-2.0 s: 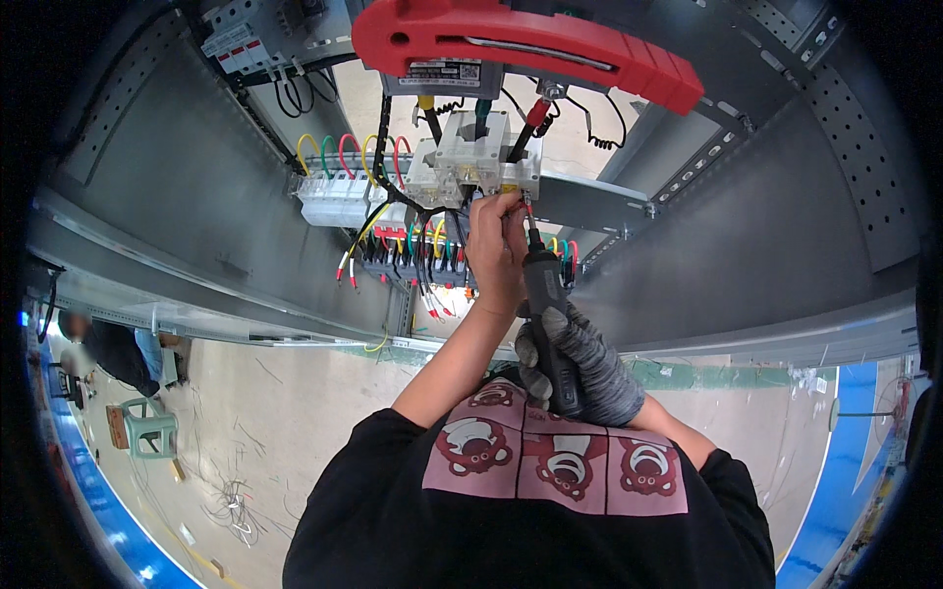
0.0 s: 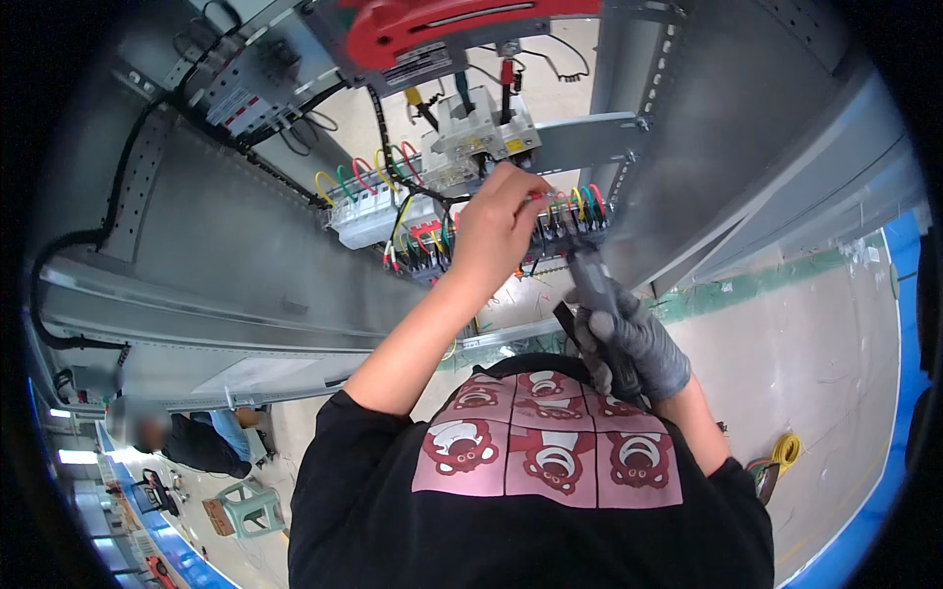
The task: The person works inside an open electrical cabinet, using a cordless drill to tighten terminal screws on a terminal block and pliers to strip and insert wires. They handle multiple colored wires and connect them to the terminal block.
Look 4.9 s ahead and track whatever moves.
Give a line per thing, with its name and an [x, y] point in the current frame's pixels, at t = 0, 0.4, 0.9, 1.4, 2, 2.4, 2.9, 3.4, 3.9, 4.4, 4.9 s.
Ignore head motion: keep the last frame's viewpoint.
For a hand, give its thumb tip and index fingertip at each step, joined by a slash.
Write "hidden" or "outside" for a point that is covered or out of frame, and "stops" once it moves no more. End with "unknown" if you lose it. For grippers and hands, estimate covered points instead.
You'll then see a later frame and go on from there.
dark gray cordless screwdriver: [601, 309] [616, 253] [628, 181] [620, 123] [623, 121] [628, 97] [644, 90] [640, 145] [589, 214] [607, 202] [595, 193]
black wire with red ring terminal: [542, 197] [567, 273] [557, 208] [547, 167] [544, 154] [548, 129] [556, 117] [564, 147] [550, 175] [555, 138] [535, 142]
left hand: [540, 206]/[542, 194] [564, 269]/[572, 257] [487, 181]/[502, 167] [509, 214]/[508, 186] [504, 177]/[491, 144] [468, 181]/[472, 163] [456, 167]/[446, 158] [455, 153]/[449, 142] [488, 169]/[497, 150] [526, 144]/[541, 132] [530, 158]/[537, 145]
right hand: [597, 312]/[580, 290] [579, 266]/[595, 243] [589, 196]/[604, 175] [577, 151]/[593, 119] [580, 144]/[594, 114] [585, 113]/[602, 90] [601, 97]/[616, 73] [601, 149]/[616, 131] [562, 211]/[577, 197] [578, 190]/[598, 183] [562, 183]/[580, 179]

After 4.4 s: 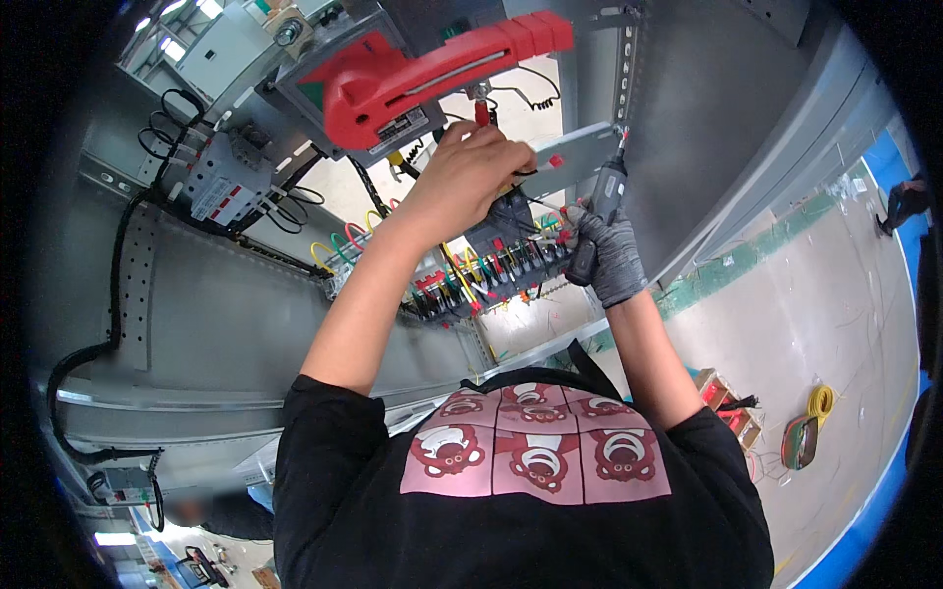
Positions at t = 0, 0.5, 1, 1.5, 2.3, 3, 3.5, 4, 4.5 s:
dark gray cordless screwdriver: [598, 216] [584, 210] [562, 196] [550, 186] [561, 189] [560, 200] [560, 201] [599, 293] [593, 311]
black wire with red ring terminal: [536, 168] [518, 176] [507, 171] [497, 172] [511, 196] [498, 206] [506, 207] [507, 207] hidden
left hand: [509, 180]/[522, 166] [516, 193]/[520, 179] [522, 187]/[523, 176] [514, 183]/[520, 177] [513, 202]/[512, 189] [516, 215]/[510, 211] [520, 217]/[515, 212] [520, 205]/[517, 201] [520, 205]/[517, 203]
right hand: [568, 211]/[585, 199] [552, 209]/[567, 199] [529, 195]/[544, 192] [511, 186]/[526, 177] [523, 198]/[540, 182] [528, 208]/[532, 205] [527, 213]/[529, 205] [588, 291]/[575, 267] [580, 306]/[567, 280]

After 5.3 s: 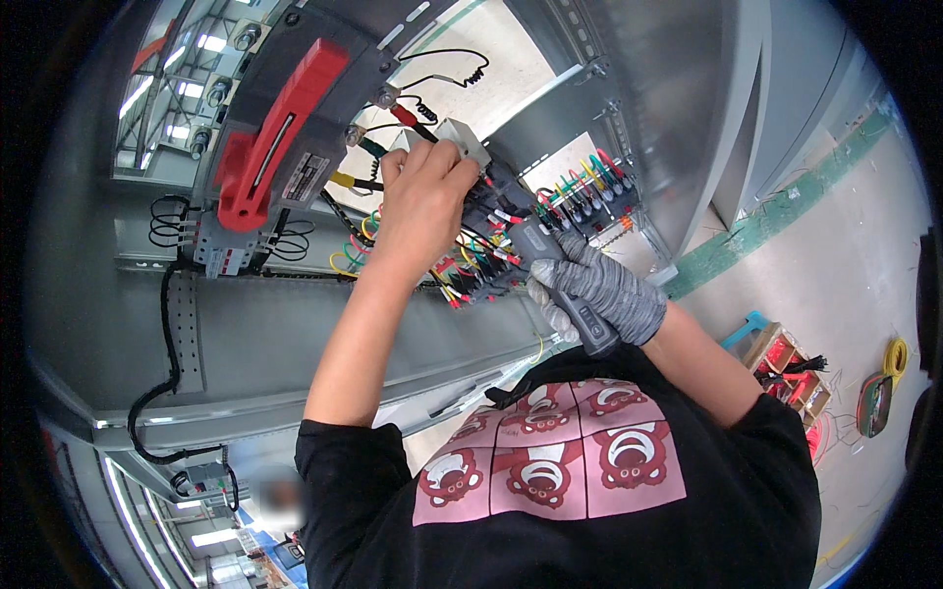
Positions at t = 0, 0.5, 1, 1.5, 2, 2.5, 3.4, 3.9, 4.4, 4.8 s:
dark gray cordless screwdriver: [557, 280] [551, 279] [545, 288] [541, 283] [548, 269] [562, 260] stops
left hand: [461, 183]/[472, 172] [468, 179]/[468, 172] [451, 192]/[467, 181] [453, 184]/[471, 172] [461, 170]/[462, 164] [465, 164]/[467, 159] [460, 166]/[464, 160] [457, 166]/[462, 157] [456, 158]/[464, 150] [456, 158]/[463, 150]
right hand: [536, 266]/[529, 265] [528, 267]/[516, 259] [520, 275]/[511, 256] [519, 269]/[508, 260] [528, 252]/[518, 262] [559, 236]/[537, 257] [552, 251]/[521, 239] [550, 244]/[531, 250] [548, 240]/[530, 251] [544, 239]/[530, 253]

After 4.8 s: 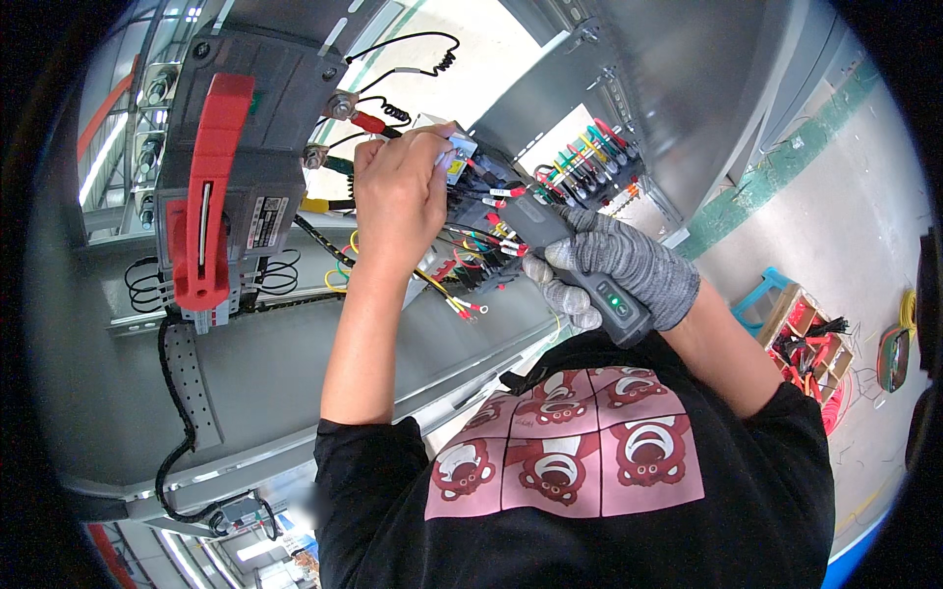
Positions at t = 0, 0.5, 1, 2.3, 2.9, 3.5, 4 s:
dark gray cordless screwdriver: [570, 265] [567, 270] [566, 273] [490, 65] [498, 65] [651, 262] [678, 290]
left hand: [438, 159]/[444, 149] [440, 160]/[449, 148] [446, 158]/[450, 147] [443, 141]/[436, 132] [446, 138]/[436, 129] [499, 247]/[502, 219] [417, 220]/[415, 187]
right hand: [552, 246]/[538, 262] [538, 268]/[522, 247] [535, 279]/[512, 229] [477, 128]/[480, 82] [483, 126]/[482, 86] [625, 259]/[622, 228] [669, 293]/[655, 264]

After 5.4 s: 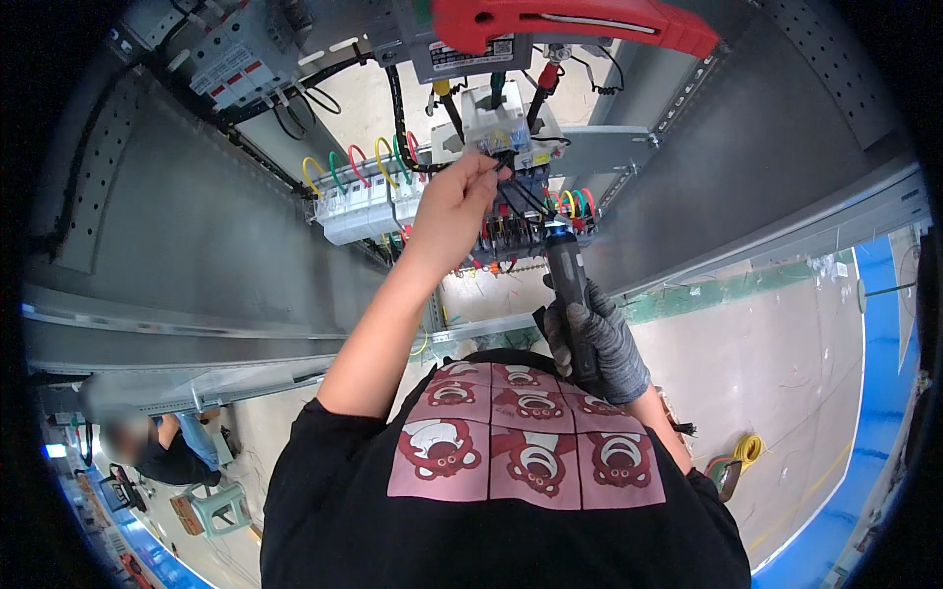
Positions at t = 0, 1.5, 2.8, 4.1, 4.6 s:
dark gray cordless screwdriver: [572, 302] [595, 287] [567, 279] stops
pair of black wires with white sleeves and red terminals: [528, 196] [513, 176] [500, 190] [493, 183] [494, 181]
left hand: [494, 176]/[503, 176] [520, 229]/[519, 195] [528, 196]/[520, 164] [518, 163]/[528, 167] [519, 163]/[534, 167]
right hand: [578, 305]/[558, 285] [598, 288]/[581, 272] [575, 296]/[555, 261] stops

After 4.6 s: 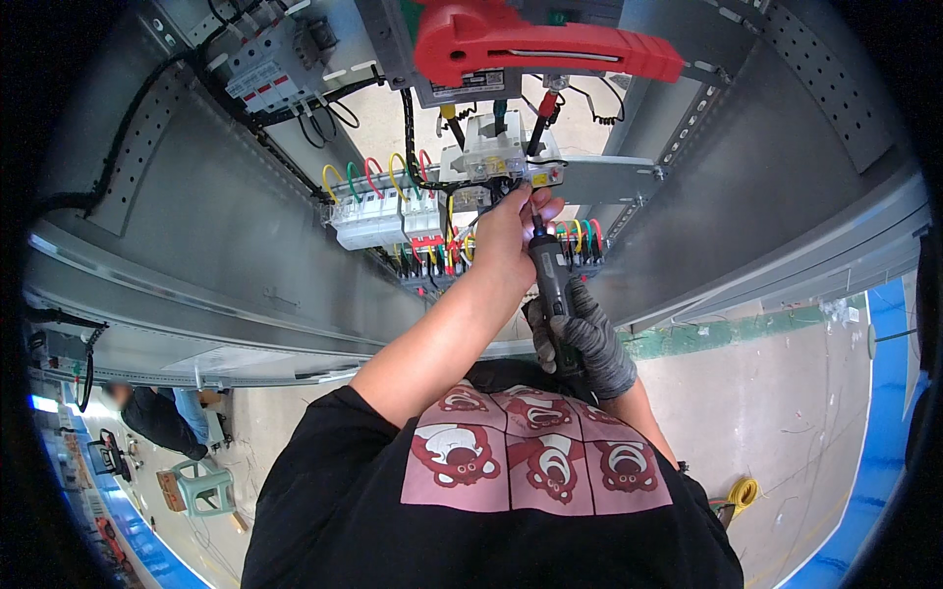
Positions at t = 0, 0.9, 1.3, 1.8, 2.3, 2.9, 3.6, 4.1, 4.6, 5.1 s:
dark gray cordless screwdriver: [556, 297] [590, 374] [596, 390] [624, 384] [608, 394] [601, 388] [589, 388] [585, 392] [579, 391] [586, 376]
pair of black wires with white sleeves and red terminals: [494, 203] [505, 233] [505, 233] [505, 233] [522, 242] [531, 195] [528, 226] [526, 226] [526, 235] [535, 229]
left hand: [522, 188]/[536, 193] [594, 253]/[589, 258] [592, 271]/[593, 274] [481, 258]/[482, 255] [528, 250]/[546, 244] [538, 208]/[552, 191] [515, 230]/[521, 224] [508, 228]/[521, 222] [517, 241]/[518, 227] [542, 247]/[545, 223]
right hand: [557, 319]/[546, 284] [586, 312]/[601, 261] [592, 322]/[602, 271] [635, 314]/[640, 271] [615, 325]/[622, 276] [605, 323]/[613, 274] [584, 323]/[588, 268] [579, 324]/[584, 269] [572, 326]/[572, 273] [580, 301]/[586, 245]

